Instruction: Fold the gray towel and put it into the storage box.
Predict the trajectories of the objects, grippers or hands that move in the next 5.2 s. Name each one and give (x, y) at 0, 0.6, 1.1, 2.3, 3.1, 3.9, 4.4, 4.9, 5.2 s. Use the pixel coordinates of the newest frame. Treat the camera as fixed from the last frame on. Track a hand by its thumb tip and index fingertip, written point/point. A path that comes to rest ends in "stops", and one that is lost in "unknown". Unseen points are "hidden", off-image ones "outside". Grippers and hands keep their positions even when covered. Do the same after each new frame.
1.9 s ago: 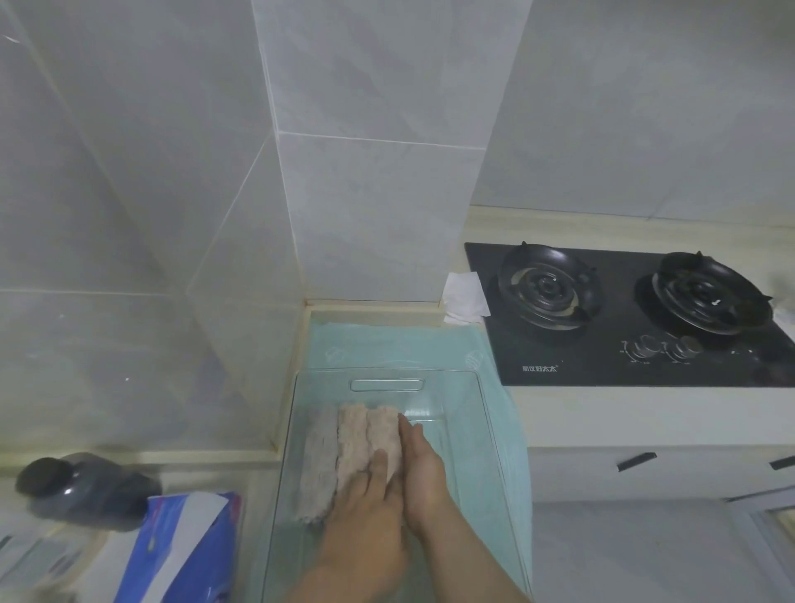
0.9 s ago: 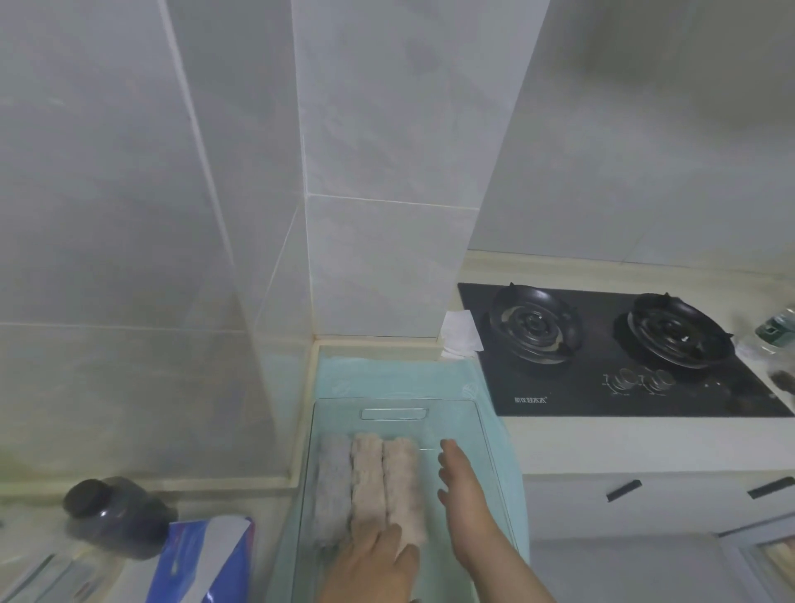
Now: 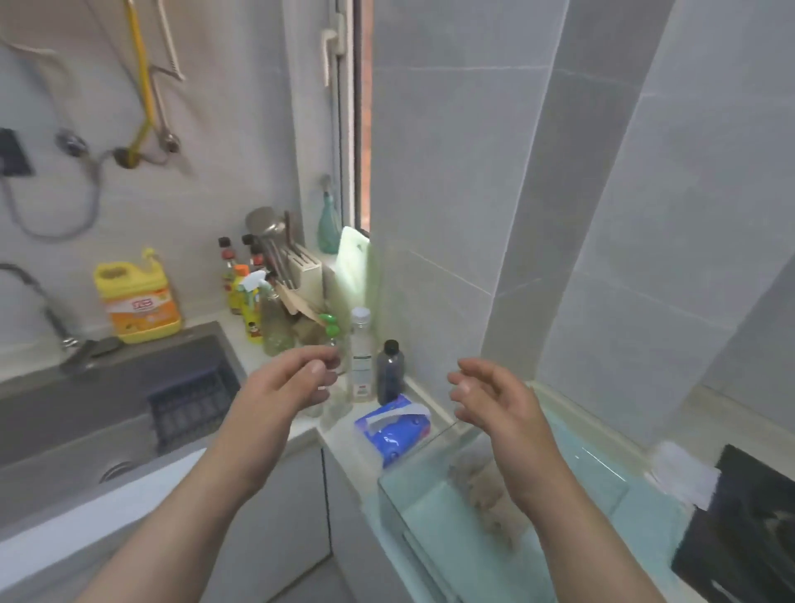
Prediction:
right hand: (455, 387)/(453, 366) outside unknown

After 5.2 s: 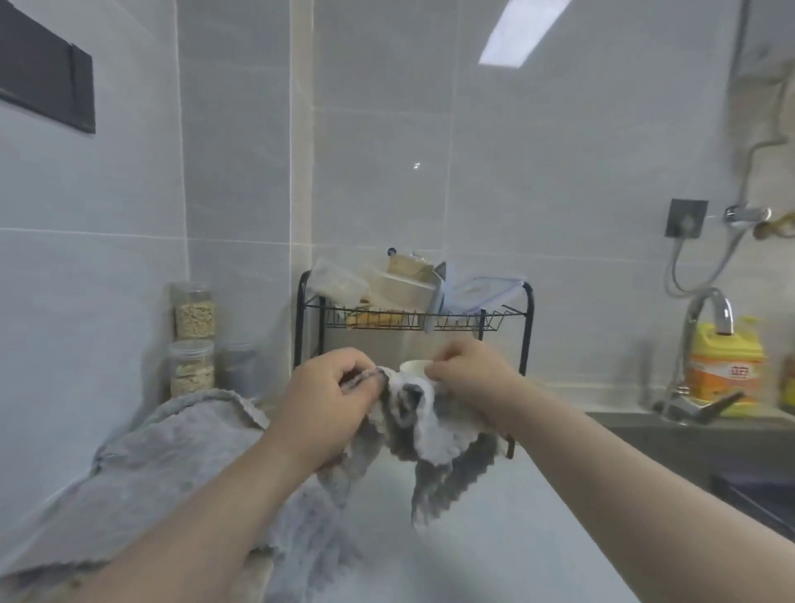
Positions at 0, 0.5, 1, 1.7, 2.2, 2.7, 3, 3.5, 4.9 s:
gray textured towel: (416, 429) (458, 464) (499, 383) (492, 601) (465, 565) (452, 551) (470, 538) (476, 577) (480, 595)
left hand: (378, 370)/(379, 385) (453, 362)/(447, 373) (410, 324)/(416, 323) (439, 596)/(428, 593) (410, 522)/(410, 501) (373, 471)/(371, 466) (375, 466)/(372, 455) (351, 575)/(353, 579) outside
right hand: (425, 366)/(430, 370) (510, 421)/(505, 417) (566, 316)/(561, 320) outside/(543, 581) (530, 560)/(509, 509) (514, 476)/(522, 474) (530, 467)/(529, 455) (605, 594)/(592, 591) outside

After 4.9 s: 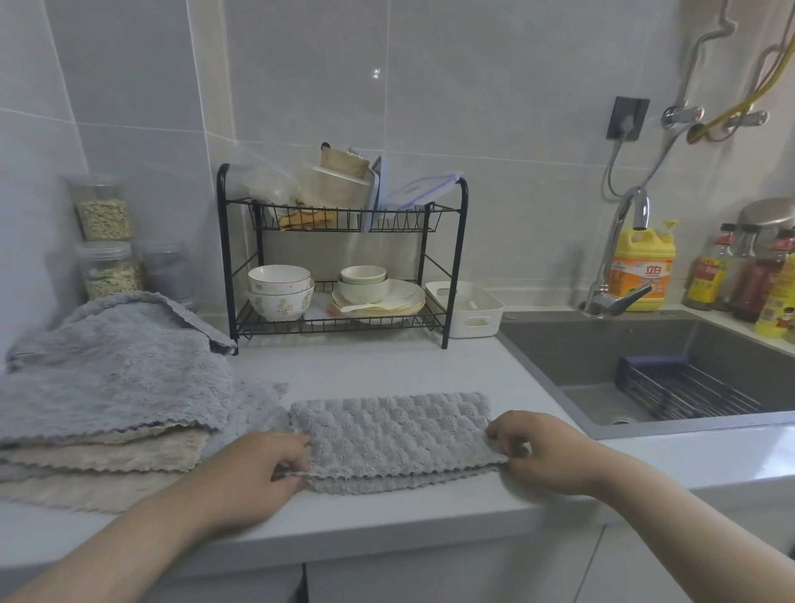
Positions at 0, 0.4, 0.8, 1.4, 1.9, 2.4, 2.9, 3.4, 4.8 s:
gray textured towel: (395, 439) (395, 437) (393, 436) (425, 433) (380, 426) (341, 431) (328, 437) (339, 441) (377, 439)
left hand: (307, 475)/(302, 481) (321, 455)/(311, 458) (352, 465)/(358, 408) (408, 455)/(405, 402) (389, 342)/(409, 367) (314, 411)/(309, 401) (291, 420)/(309, 393) (329, 440)/(337, 395) (340, 440)/(349, 400)
right hand: (514, 464)/(516, 458) (502, 454)/(512, 466) (450, 436)/(444, 403) (479, 394)/(477, 382) (392, 356)/(390, 330) (370, 406)/(363, 393) (346, 426)/(350, 400) (354, 427)/(352, 394) (397, 438)/(427, 393)

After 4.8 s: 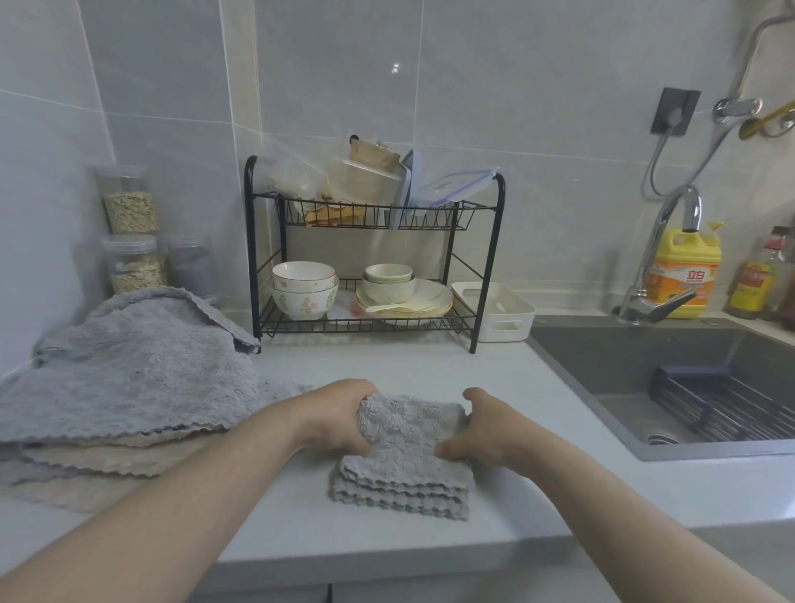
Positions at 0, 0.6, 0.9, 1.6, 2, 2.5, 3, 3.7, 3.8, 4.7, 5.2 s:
gray textured towel: (407, 450) (413, 451) (408, 462) (408, 409) (401, 286) (431, 77) outside hidden hidden hidden hidden
left hand: (368, 450)/(378, 407) (352, 438)/(374, 434) (346, 447)/(383, 442) (373, 416)/(363, 379) (375, 293)/(364, 267) (400, 112)/(396, 92) (597, 28)/(592, 22) unknown
right hand: (429, 451)/(459, 402) (443, 447)/(445, 399) (447, 484)/(432, 450) (443, 421)/(453, 401) (435, 301)/(444, 281) (476, 78)/(484, 89) (756, 17)/(750, 30) unknown

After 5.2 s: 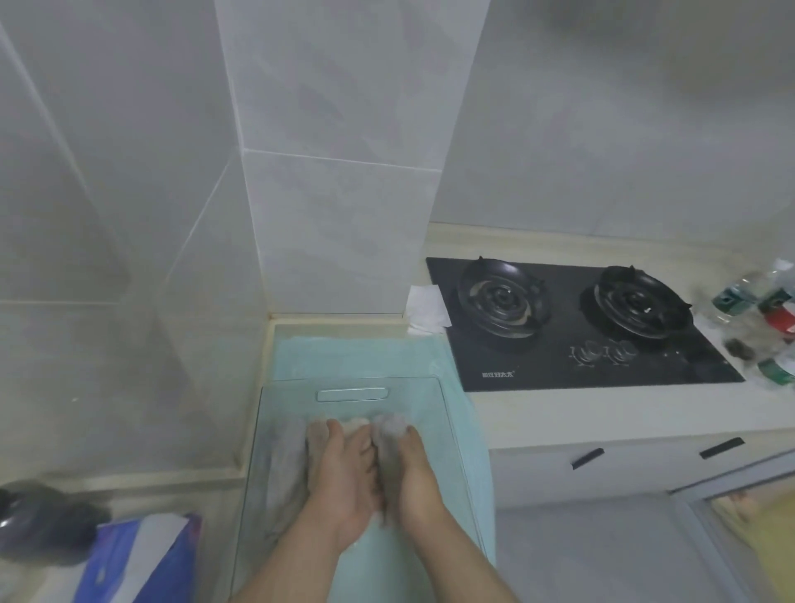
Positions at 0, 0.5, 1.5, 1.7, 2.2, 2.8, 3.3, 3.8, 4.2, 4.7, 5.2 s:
gray textured towel: (389, 460) (393, 455) (383, 458) (378, 465) (386, 469) (438, 500) (438, 500) hidden hidden hidden hidden
left hand: (334, 417)/(390, 425) (373, 396)/(411, 425) (327, 438)/(347, 449) (319, 432)/(337, 424) (261, 409)/(309, 422) (41, 543)/(198, 471) unknown
right hand: (387, 423)/(369, 433) (395, 427)/(385, 423) (387, 419)/(376, 427) (384, 425)/(359, 437) (393, 432)/(383, 434) (466, 397)/(435, 363) unknown

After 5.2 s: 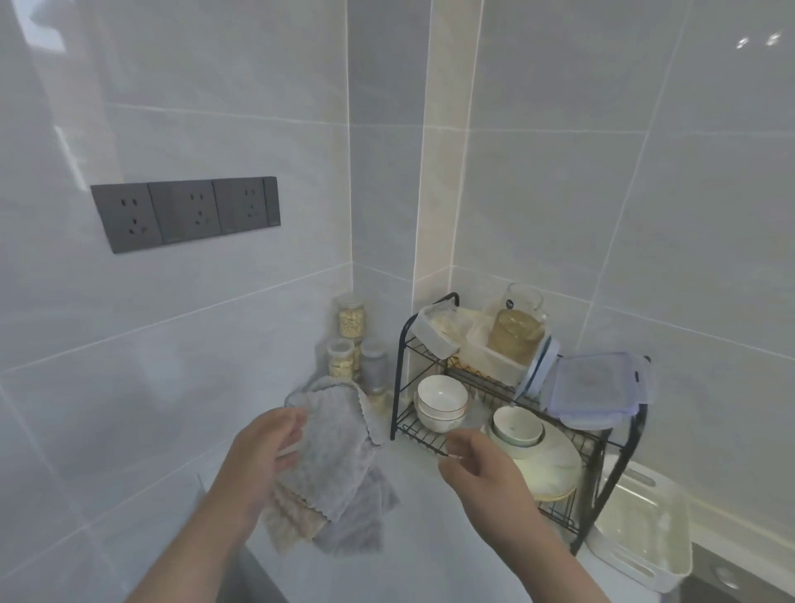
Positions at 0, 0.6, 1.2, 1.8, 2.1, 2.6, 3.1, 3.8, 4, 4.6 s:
gray textured towel: (329, 445) (323, 435) (327, 447) (310, 457) (337, 513) (435, 600) (432, 596) outside outside outside
left hand: (301, 410)/(313, 413) (316, 376)/(325, 369) (318, 391)/(319, 391) (298, 394)/(291, 393) (323, 436)/(308, 434) (419, 496)/(408, 494) outside/(430, 556) outside/(403, 585) outside/(392, 600) outside
right hand: (442, 459)/(442, 436) (358, 398)/(362, 392) (365, 413)/(366, 404) (393, 422)/(390, 415) (447, 475)/(440, 470) (522, 560)/(518, 558) outside/(467, 582) outside outside outside

